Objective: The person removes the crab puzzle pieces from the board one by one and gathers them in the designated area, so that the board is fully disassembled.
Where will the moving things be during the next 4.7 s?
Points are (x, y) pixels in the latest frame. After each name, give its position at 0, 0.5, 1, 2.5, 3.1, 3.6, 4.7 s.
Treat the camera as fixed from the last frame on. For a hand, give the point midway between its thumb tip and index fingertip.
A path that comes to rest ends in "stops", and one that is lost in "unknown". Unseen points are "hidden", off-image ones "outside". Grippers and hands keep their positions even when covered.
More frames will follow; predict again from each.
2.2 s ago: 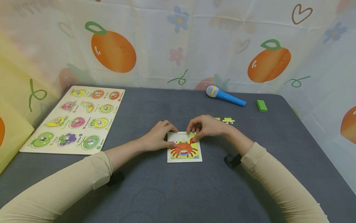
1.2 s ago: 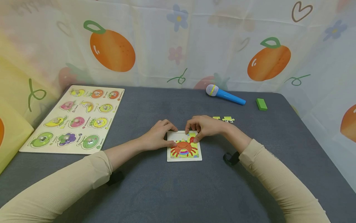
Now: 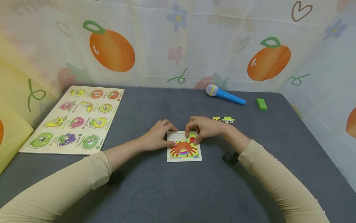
yellow puzzle piece with red crab claw: (192, 138) (193, 138) (192, 137) (192, 136) (193, 132) (199, 126) (232, 116)
right hand: (187, 141) (186, 141) (186, 140) (186, 134) (189, 126) (196, 120) (226, 111)

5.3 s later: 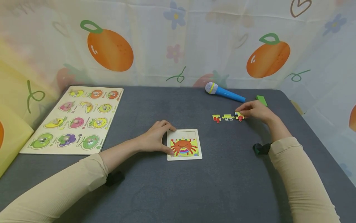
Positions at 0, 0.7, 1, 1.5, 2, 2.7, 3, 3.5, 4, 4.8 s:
right hand: (233, 111) (234, 113) (234, 113) (234, 113) (231, 110) (210, 111) (203, 114) (190, 121) (178, 132) (174, 143)

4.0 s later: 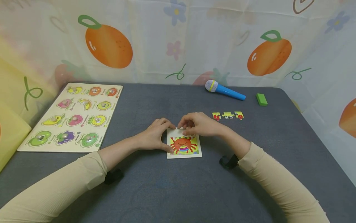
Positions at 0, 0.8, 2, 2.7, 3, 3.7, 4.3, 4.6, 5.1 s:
puzzle piece with crab shell edge and legs: (175, 142) (175, 142) (175, 141) (175, 141) (175, 141) (176, 141) (176, 140) (177, 138) (185, 132)
right hand: (178, 131) (174, 141) (174, 142) (174, 142) (174, 142) (175, 142) (174, 137) (175, 136) (183, 129)

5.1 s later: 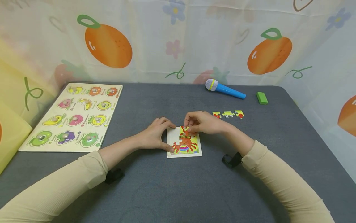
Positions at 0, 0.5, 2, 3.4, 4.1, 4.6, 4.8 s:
puzzle piece with crab shell edge and legs: (185, 131) (199, 126) (220, 127) hidden hidden hidden (221, 125)
right hand: (183, 129) (197, 123) (219, 125) (194, 121) (184, 130) (181, 136) (181, 138)

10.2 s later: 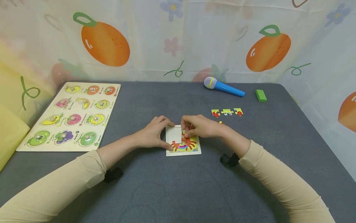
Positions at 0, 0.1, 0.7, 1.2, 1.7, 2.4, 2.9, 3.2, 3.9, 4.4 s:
orange puzzle piece with crab face: (186, 136) (186, 136) (185, 137) (185, 136) (188, 134) (208, 126) (230, 122) (233, 123) stops
right hand: (181, 133) (181, 133) (181, 131) (180, 131) (183, 128) (204, 121) (225, 115) (229, 117) (228, 118) (219, 115)

